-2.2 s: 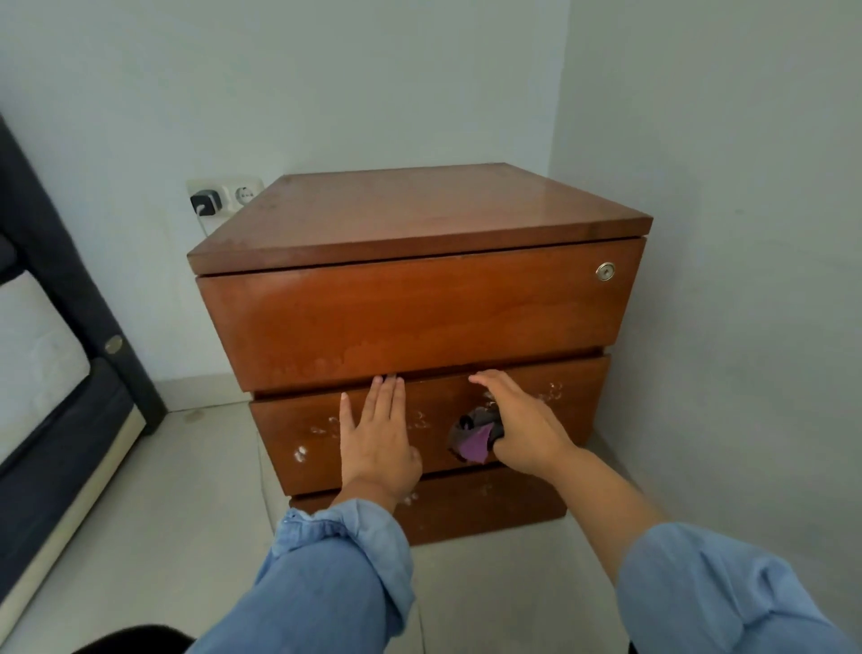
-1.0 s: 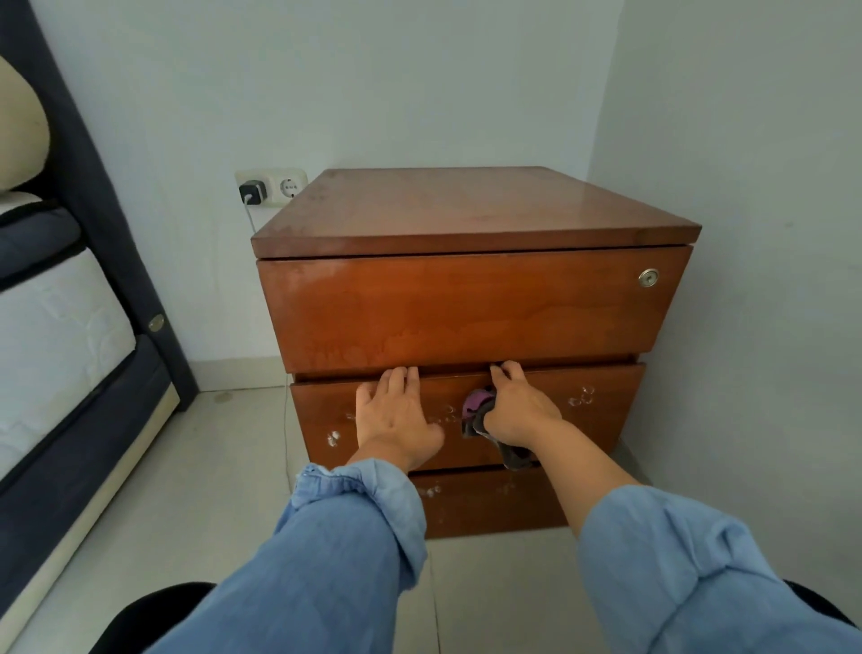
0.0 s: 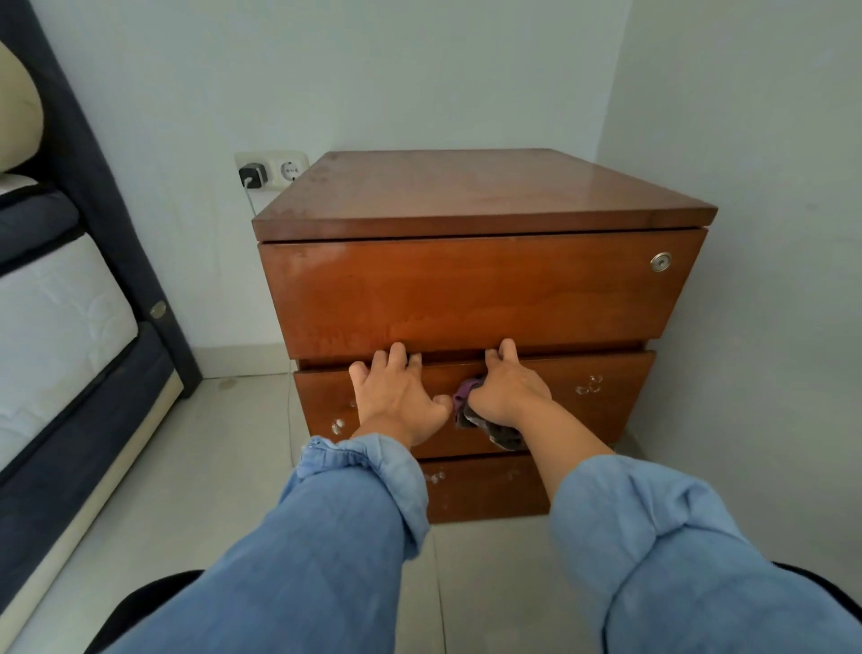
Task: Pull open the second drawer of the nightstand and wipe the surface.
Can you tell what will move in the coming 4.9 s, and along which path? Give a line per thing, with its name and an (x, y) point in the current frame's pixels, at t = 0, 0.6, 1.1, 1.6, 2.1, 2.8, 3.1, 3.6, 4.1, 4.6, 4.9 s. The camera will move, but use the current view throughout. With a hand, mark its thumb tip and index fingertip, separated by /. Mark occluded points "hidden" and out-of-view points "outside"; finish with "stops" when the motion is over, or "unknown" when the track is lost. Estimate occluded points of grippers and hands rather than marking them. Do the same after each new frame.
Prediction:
gray and purple cleaning cloth: (478, 413) (507, 428) (666, 351) (600, 371) (569, 374) (464, 382) (388, 392) (332, 432) (583, 410) (561, 376) (607, 408)
brown wooden drawer without lock: (469, 409) (475, 442) (472, 444) (464, 440) (477, 448) (479, 446) (479, 447) (485, 441) (481, 441) (471, 411) (472, 403)
left hand: (446, 387)/(416, 352) (469, 406)/(439, 350) (556, 440)/(537, 364) (556, 450)/(538, 366) (450, 451)/(428, 372) (335, 442)/(299, 413) (312, 441)/(301, 408) (326, 470)/(305, 431) (455, 467)/(435, 392) (451, 431)/(434, 360) (471, 431)/(479, 365)
right hand: (478, 391)/(490, 350) (513, 415)/(499, 361) (672, 351)/(670, 321) (607, 378)/(608, 350) (573, 378)/(579, 355) (468, 401)/(489, 355) (398, 407)/(412, 356) (341, 430)/(334, 403) (577, 419)/(598, 401) (562, 388)/(573, 366) (599, 408)/(631, 392)

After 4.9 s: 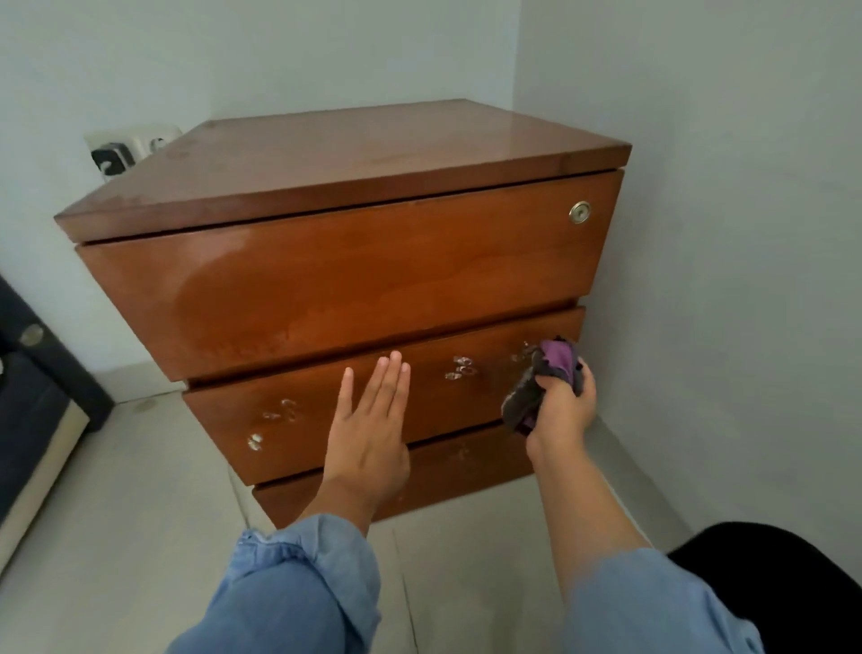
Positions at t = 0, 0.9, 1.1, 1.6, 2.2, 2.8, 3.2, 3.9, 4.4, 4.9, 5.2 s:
gray and purple cleaning cloth: (545, 375) (452, 382) (429, 396) (576, 393) (461, 418) (387, 441) (449, 400) (313, 411) (212, 456) (426, 423) (395, 427)
left hand: (404, 425)/(401, 353) (420, 390)/(434, 340) (433, 393)/(440, 335) (452, 482)/(461, 419) (377, 507)/(397, 438) (300, 530)/(314, 457) (253, 472)/(217, 460) (195, 454)/(223, 423) (160, 467)/(212, 440) (214, 473)/(235, 453) (205, 484)/(238, 455)
right hand: (537, 377)/(567, 354) (453, 393)/(456, 373) (419, 395)/(411, 398) (567, 402)/(583, 383) (461, 432)/(464, 412) (388, 448)/(387, 435) (432, 410)/(465, 379) (305, 426)/(321, 402) (217, 469)/(212, 436) (419, 431)/(443, 412) (381, 430)/(400, 415)

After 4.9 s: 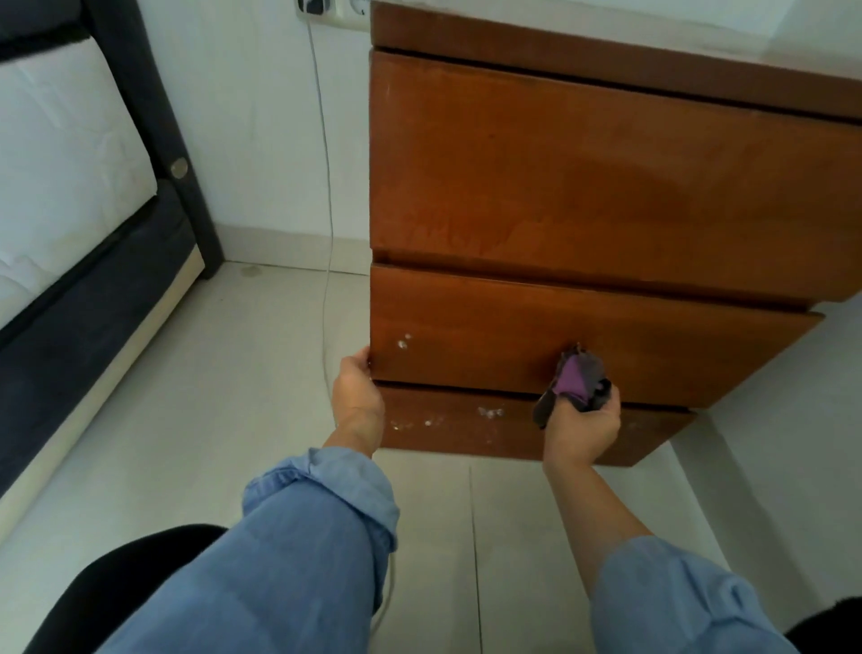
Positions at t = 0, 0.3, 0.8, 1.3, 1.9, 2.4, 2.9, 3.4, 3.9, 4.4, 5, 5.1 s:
gray and purple cleaning cloth: (575, 382) (541, 374) (422, 363) (361, 365) (605, 388) (519, 387) (398, 382) (500, 440) (598, 421) (596, 379) (533, 386) (527, 397)
left hand: (360, 357)/(385, 344) (346, 364)/(374, 347) (341, 362)/(376, 350) (321, 386)/(354, 374) (387, 388)/(400, 391) (381, 376)/(379, 370) (362, 385)/(381, 375) (403, 388)/(398, 385) (425, 395)/(423, 390) (423, 405)/(406, 392) (431, 418)/(400, 373) (431, 422)/(398, 375)
right hand: (569, 387)/(596, 376) (525, 372)/(549, 364) (416, 368)/(423, 364) (370, 377)/(360, 358) (601, 385)/(625, 383) (515, 395)/(524, 386) (396, 386)/(401, 371) (498, 428)/(493, 421) (653, 423)/(610, 394) (588, 372)/(621, 373) (548, 394)/(529, 374) (542, 408)/(520, 386)

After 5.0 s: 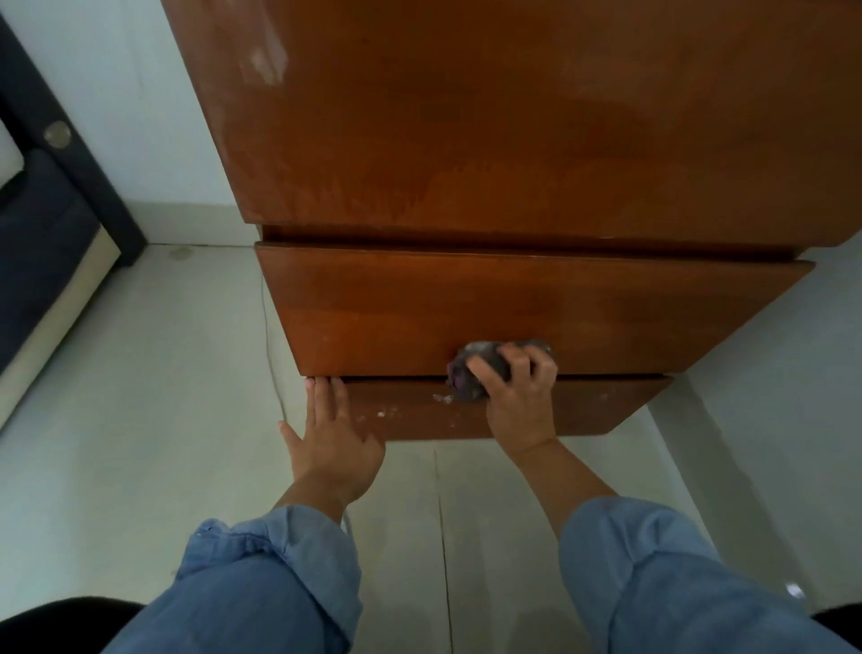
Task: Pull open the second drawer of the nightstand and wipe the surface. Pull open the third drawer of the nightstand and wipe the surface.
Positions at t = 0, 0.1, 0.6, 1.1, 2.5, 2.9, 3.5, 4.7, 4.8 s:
gray and purple cleaning cloth: (485, 369) (481, 382) (336, 299) (418, 430) (537, 445) (549, 434) (556, 383) (515, 411) (518, 411)
brown wooden drawer without lock: (471, 411) (471, 411) (471, 411) (471, 411) (500, 420) (500, 429) (501, 426) (494, 430) (491, 431)
left hand: (374, 415)/(334, 366) (374, 418)/(333, 368) (334, 439)/(304, 371) (335, 447)/(312, 375) (419, 420)/(394, 385) (432, 416)/(415, 370) (461, 466)/(443, 378) (488, 466)/(474, 385) (464, 455)/(453, 381)
right hand: (503, 377)/(480, 356) (498, 392)/(472, 370) (354, 300)/(328, 267) (434, 450)/(408, 407) (545, 452)/(547, 372) (549, 430)/(551, 393) (576, 387)/(553, 365) (513, 450)/(529, 388) (530, 448)/(534, 385)

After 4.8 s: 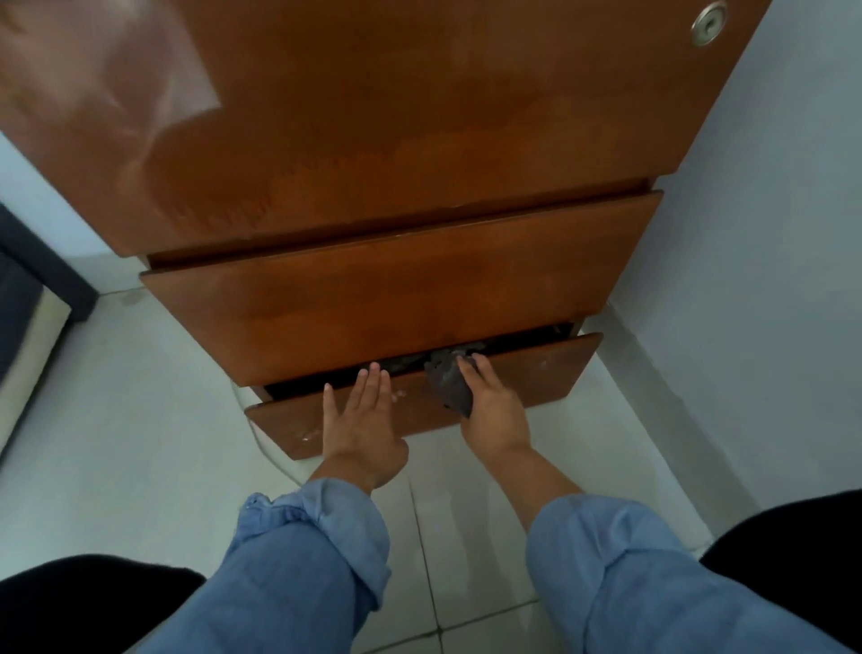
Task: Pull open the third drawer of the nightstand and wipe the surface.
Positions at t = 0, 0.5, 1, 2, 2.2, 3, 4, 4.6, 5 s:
gray and purple cleaning cloth: (451, 379) (405, 381) (282, 415) (480, 381) (473, 370) (541, 347) (452, 401) (437, 387) (423, 421)
brown wooden drawer without lock: (424, 402) (428, 399) (418, 404) (430, 399) (427, 386) stops
left hand: (402, 429)/(382, 364) (310, 439)/(268, 389) (241, 426)/(259, 418) (309, 406)/(302, 407) (310, 397)/(301, 392) (416, 413)/(420, 346) (404, 428)/(412, 364) (329, 448)/(345, 379) (335, 442)/(343, 377)
right hand: (468, 411)/(462, 353) (407, 403)/(428, 354) (289, 430)/(293, 384) (487, 377)/(491, 366) (483, 367)/(484, 356) (547, 348)/(562, 338) (495, 391)/(488, 407) (462, 378)/(458, 379) (438, 414)/(453, 410)

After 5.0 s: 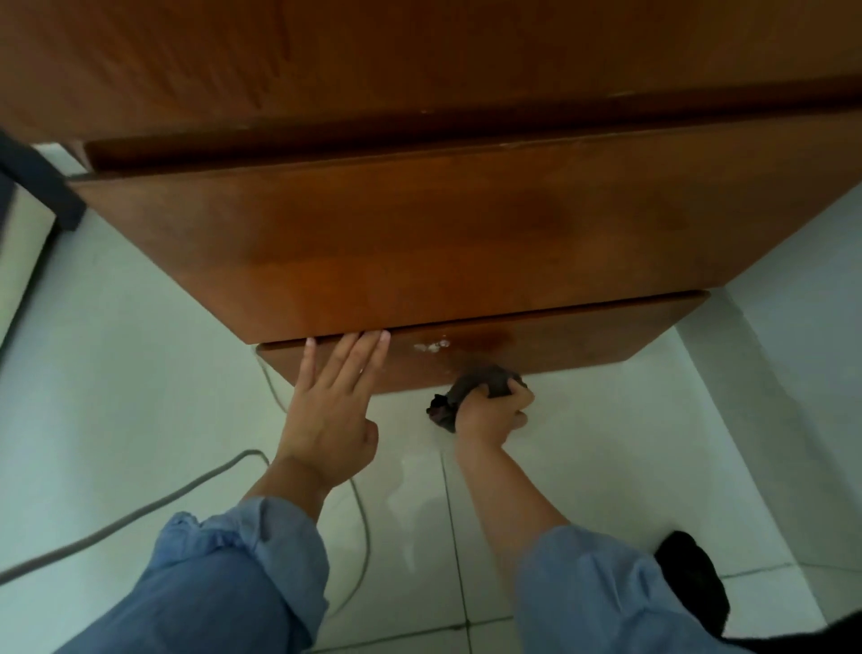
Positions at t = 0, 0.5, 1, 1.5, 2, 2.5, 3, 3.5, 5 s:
gray and purple cleaning cloth: (469, 395) (415, 381) (430, 420) (382, 366) (349, 360) (368, 383) (346, 382) (348, 509) hidden
left hand: (365, 418)/(377, 338) (329, 433)/(319, 345) (325, 444)/(288, 359) (255, 368)/(276, 355) (253, 366)/(274, 355) (226, 375)/(266, 355) (229, 379)/(271, 354) (329, 477)/(343, 491) unknown
right hand: (488, 390)/(505, 385) (443, 372)/(447, 377) (432, 420)/(439, 390) (396, 381)/(374, 377) (380, 377)/(347, 367) (371, 412)/(343, 397) (342, 411)/(322, 397) (352, 508)/(335, 452) unknown

